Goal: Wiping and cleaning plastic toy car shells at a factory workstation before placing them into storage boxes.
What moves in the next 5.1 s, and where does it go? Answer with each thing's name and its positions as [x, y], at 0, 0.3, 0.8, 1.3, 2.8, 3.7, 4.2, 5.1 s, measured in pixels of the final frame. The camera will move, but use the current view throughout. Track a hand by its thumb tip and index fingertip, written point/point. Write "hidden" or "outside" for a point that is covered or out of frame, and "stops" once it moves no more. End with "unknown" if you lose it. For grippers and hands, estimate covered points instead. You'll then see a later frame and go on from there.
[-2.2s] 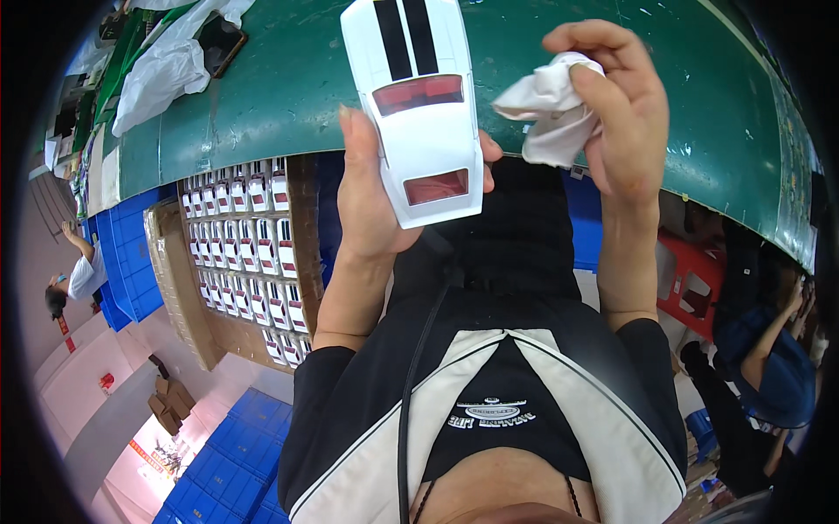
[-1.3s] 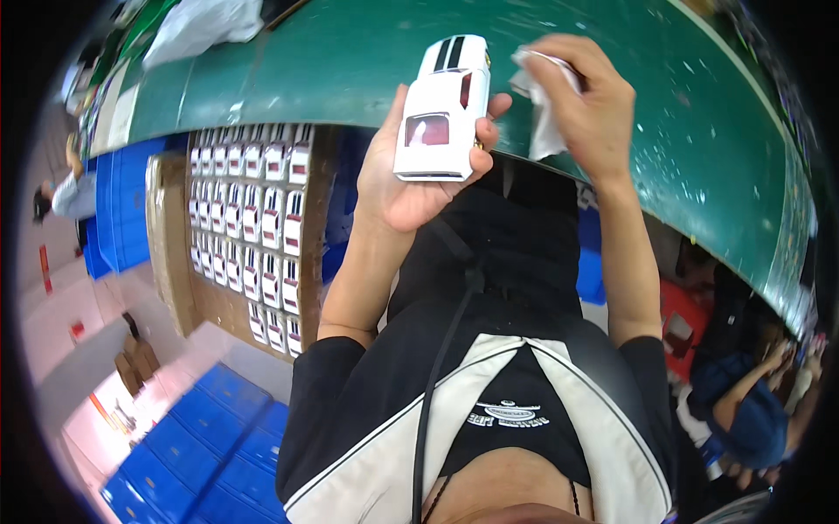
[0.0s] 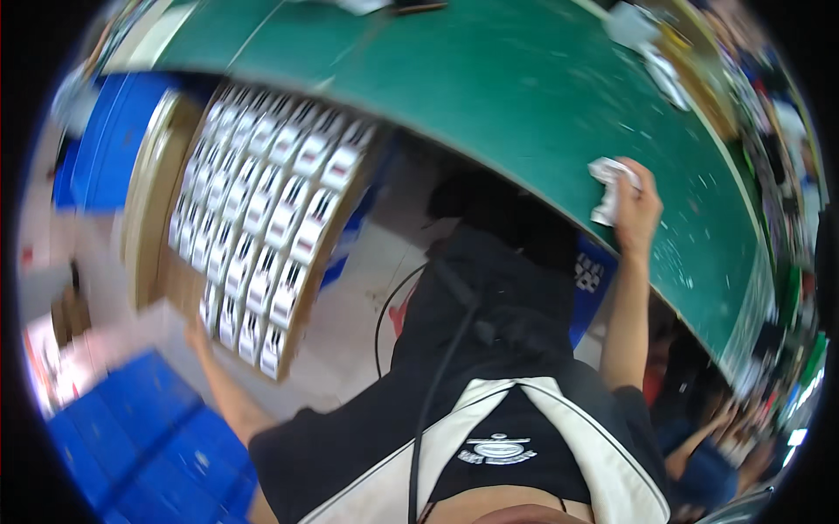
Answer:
white toy car with black stripes: [666, 79] [666, 79] [675, 82] [654, 147] [629, 207] [621, 193] [611, 179] [622, 207]
white wiping cloth: [608, 187] [609, 189] [652, 247] hidden [656, 258] [652, 261] [657, 262] [667, 264]
left hand: [201, 312]/[198, 317] [190, 298]/[180, 303] [662, 82]/[692, 89] [682, 139]/[659, 111] [647, 259]/[642, 174] [644, 227]/[636, 161] [618, 206]/[608, 150] [597, 175]/[633, 196]
right hand: [620, 174]/[621, 164] [620, 178]/[622, 169] [657, 233]/[654, 217] [651, 181]/[677, 173] [626, 254]/[651, 203] [618, 246]/[668, 206] [618, 226]/[669, 194] [658, 242]/[657, 212]

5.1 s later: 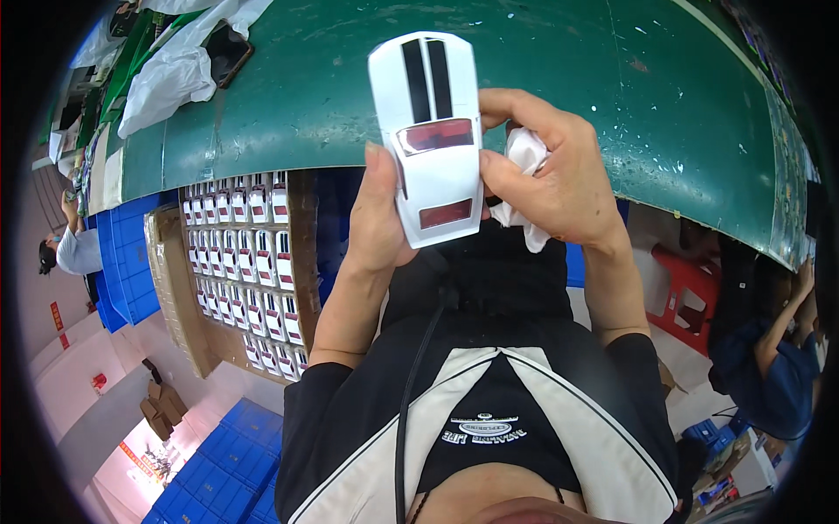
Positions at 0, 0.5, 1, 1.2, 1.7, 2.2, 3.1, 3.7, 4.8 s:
white toy car with black stripes: [431, 139] [440, 138] [420, 137] [414, 136] [425, 139] [374, 121] [400, 131] [406, 135] [240, 349]
white wiping cloth: [524, 177] [520, 189] [479, 132] [462, 109] [542, 99] [436, 156] [521, 124] [499, 118] [512, 112]
left hand: [343, 146]/[441, 117] [349, 135]/[471, 126] [344, 143]/[435, 106] [345, 144]/[421, 108] [357, 125]/[452, 104] [311, 143]/[379, 91] [343, 122]/[415, 92] [369, 113]/[436, 97] [237, 356]/[242, 356]
right hand: [480, 159]/[466, 118] [472, 154]/[464, 133] [437, 198]/[426, 189] [439, 170]/[421, 155] [531, 49]/[529, 24] [432, 211]/[416, 200] [514, 88]/[508, 75] [479, 80]/[481, 68] [505, 76]/[501, 69]

